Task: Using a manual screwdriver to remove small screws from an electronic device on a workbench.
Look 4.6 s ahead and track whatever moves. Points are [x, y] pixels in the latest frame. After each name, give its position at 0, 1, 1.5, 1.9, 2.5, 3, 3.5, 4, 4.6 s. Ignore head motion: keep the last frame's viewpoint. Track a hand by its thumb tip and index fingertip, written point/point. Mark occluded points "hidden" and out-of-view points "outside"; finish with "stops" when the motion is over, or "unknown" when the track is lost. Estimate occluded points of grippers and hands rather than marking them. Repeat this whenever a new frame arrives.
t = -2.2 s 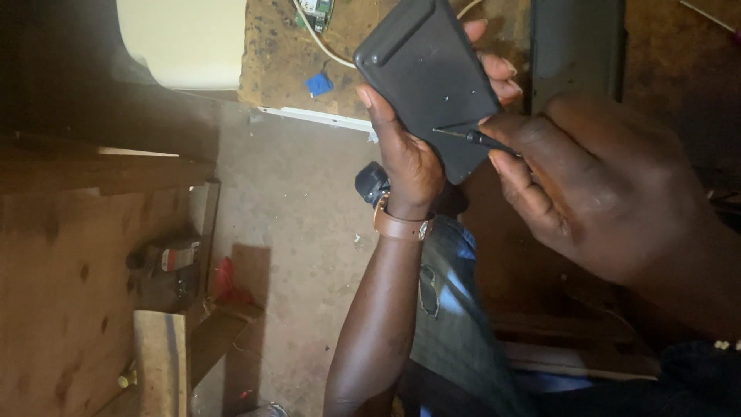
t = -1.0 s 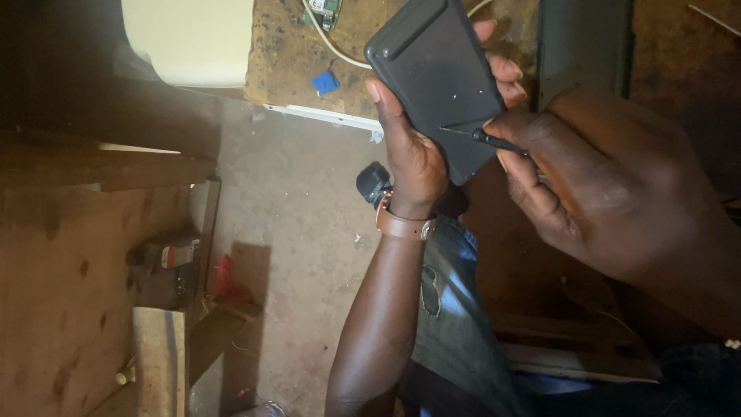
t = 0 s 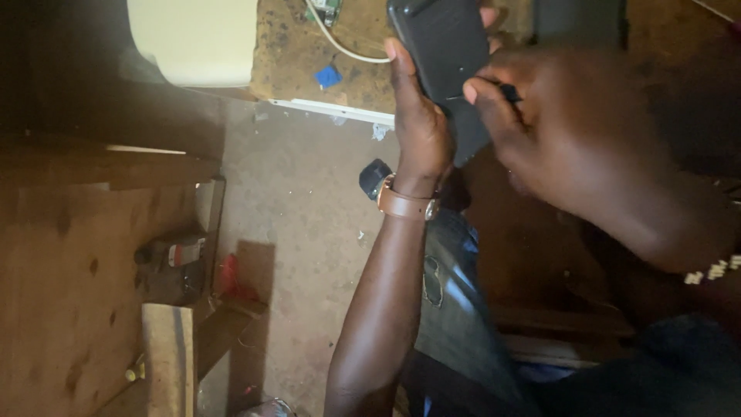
black power bank: [449, 64] [450, 65] [454, 27] [452, 26] [461, 26] [452, 24] [466, 27] [451, 28] [440, 24]
small black screwdriver: [502, 91] [491, 81] [486, 76] [505, 68] [493, 59] [494, 51] [494, 42] [495, 32] [500, 77]
left hand: [413, 64]/[417, 30] [391, 50]/[447, 21] [399, 38]/[434, 17] [382, 7]/outside outside outside outside outside [356, 14]/outside
right hand: [471, 91]/[480, 107] [495, 117]/[496, 110] [484, 85]/[484, 111] [496, 64]/[481, 103] [488, 64]/[495, 79] [494, 79]/[507, 83] [513, 101]/[509, 81] [518, 57]/[512, 48] [472, 80]/[458, 84]

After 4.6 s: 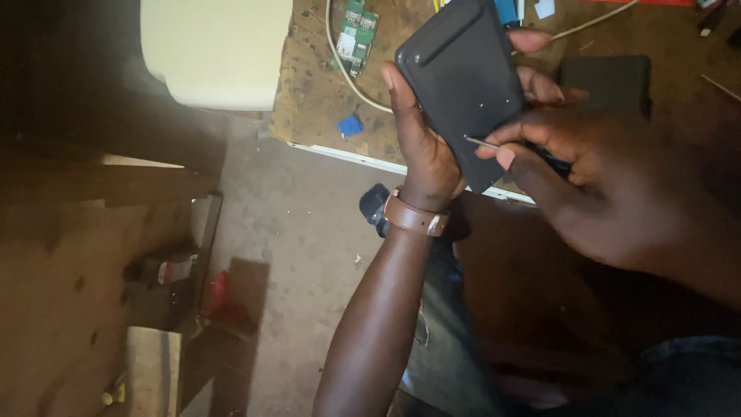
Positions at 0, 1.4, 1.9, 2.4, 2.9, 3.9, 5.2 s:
black power bank: [467, 90] [467, 87] [460, 88] [464, 53] [505, 99] [468, 92] [467, 85]
small black screwdriver: [527, 151] [511, 124] hidden hidden hidden [579, 96] [532, 69]
left hand: [382, 73]/[488, 46] [402, 54]/[510, 66] [402, 53]/[479, 45] [439, 59]/[432, 27] [462, 47]/[557, 64] [497, 82]/[477, 38] [503, 77]/[483, 34]
right hand: [499, 152]/[482, 150] [497, 130]/[492, 161] [505, 148]/[523, 139] [642, 182]/[622, 161] [509, 54]/[511, 1] [547, 102]/[524, 74] [539, 40]/[560, 109]

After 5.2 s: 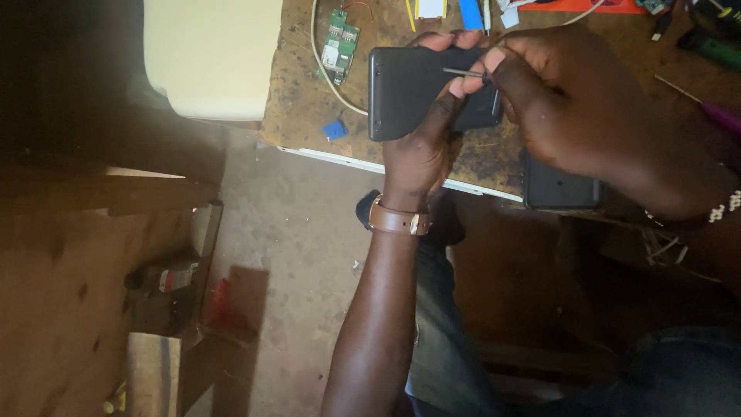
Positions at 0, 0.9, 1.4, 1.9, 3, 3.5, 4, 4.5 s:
black power bank: [431, 91] [416, 95] [420, 95] [430, 93] [427, 94] [433, 93] [424, 97] [425, 97]
small black screwdriver: [486, 76] [483, 69] [503, 59] [523, 49] [485, 62] [475, 68] [466, 72] [463, 69]
right hand: [488, 51]/[514, 111] [457, 73]/[481, 90] [506, 74]/[496, 69] [531, 69]/[498, 9] [485, 61]/[473, 40] [477, 50]/[450, 32] [469, 64]/[451, 34] [471, 52]/[434, 48]

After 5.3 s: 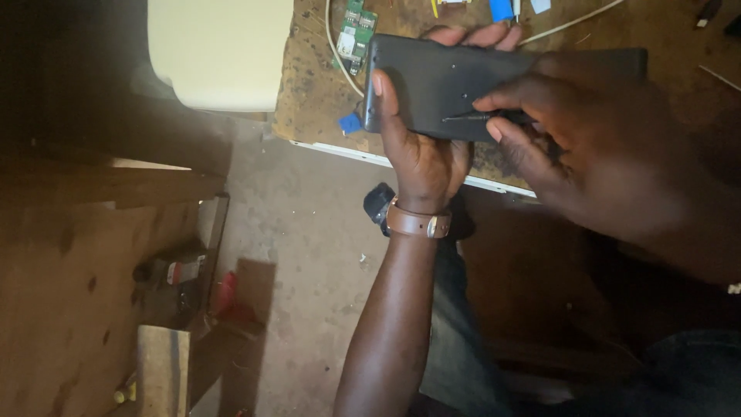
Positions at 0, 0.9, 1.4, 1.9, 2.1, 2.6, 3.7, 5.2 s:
black power bank: [452, 89] [438, 94] [436, 97] [431, 79] [438, 93] [462, 82] [481, 76] [478, 82]
small black screwdriver: [500, 116] [462, 135] [465, 122] [582, 128] [627, 130] [736, 135] hidden hidden
yellow and black screwdriver: outside outside outside outside outside outside [728, 17] [575, 72]
left hand: [377, 80]/[458, 39] [392, 93]/[449, 54] [432, 85]/[451, 64] [440, 89]/[452, 70] [400, 75]/[441, 34] [412, 63]/[456, 28] [427, 77]/[465, 39] [495, 79]/[490, 35]
right hand: [494, 132]/[486, 102] [473, 142]/[464, 167] [453, 129]/[472, 147] [548, 83]/[562, 52] [640, 94]/[665, 89] outside [655, 82]/[660, 64] [590, 56]/[557, 34]

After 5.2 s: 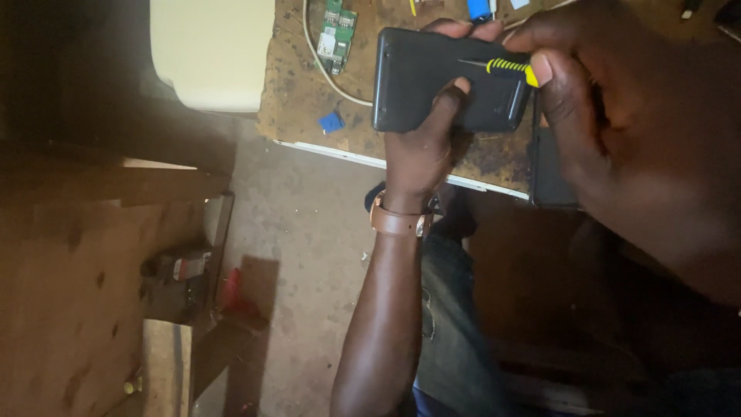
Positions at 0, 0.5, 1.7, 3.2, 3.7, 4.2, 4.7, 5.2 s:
black power bank: [452, 81] [448, 82] [447, 81] [456, 84] [453, 84] [456, 75] [461, 69] [462, 77]
yellow and black screwdriver: [523, 72] [536, 69] [532, 72] [536, 58] [538, 48] [562, 26] [523, 58] [492, 64]
left hand: [468, 78]/[461, 34] [467, 80]/[457, 34] [468, 79]/[458, 35] [470, 82]/[463, 34] [468, 84]/[459, 40] [468, 77]/[461, 74] [476, 65]/[457, 23] [479, 74]/[471, 31]
right hand: [543, 55]/[517, 32] [520, 120]/[543, 55] [550, 100]/[520, 81] [568, 84]/[519, 44] [544, 87]/[521, 39] [551, 75]/[557, 65] outside outside

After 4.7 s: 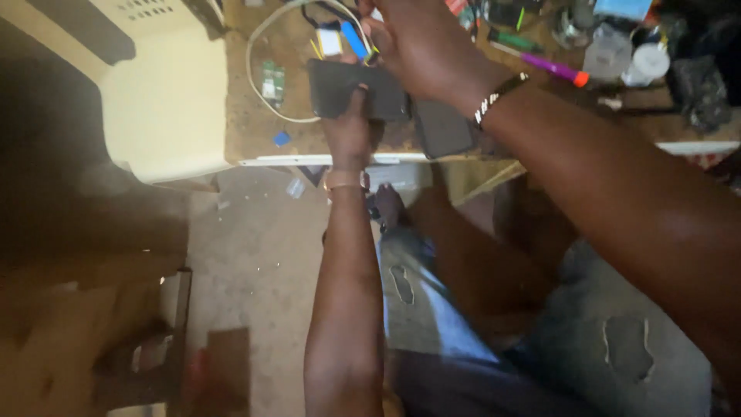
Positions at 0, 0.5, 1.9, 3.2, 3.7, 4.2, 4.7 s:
black power bank: [357, 90] [359, 95] [362, 89] [350, 101] [348, 98] [346, 104] [316, 86]
yellow and black screwdriver: [372, 54] [362, 63] [397, 30] hidden hidden hidden hidden
left hand: [364, 86]/[345, 64] [368, 91]/[355, 67] [366, 82]/[356, 62] [316, 83]/[343, 71] [320, 81]/[349, 59] [314, 87]/[334, 73] [318, 89]/[346, 70]
right hand: [361, 21]/[369, 18] [346, 21]/[354, 17] [397, 47]/[390, 15] [359, 80]/[365, 69] [366, 82]/[341, 60] [365, 91]/[359, 76] [358, 75]/[354, 90]

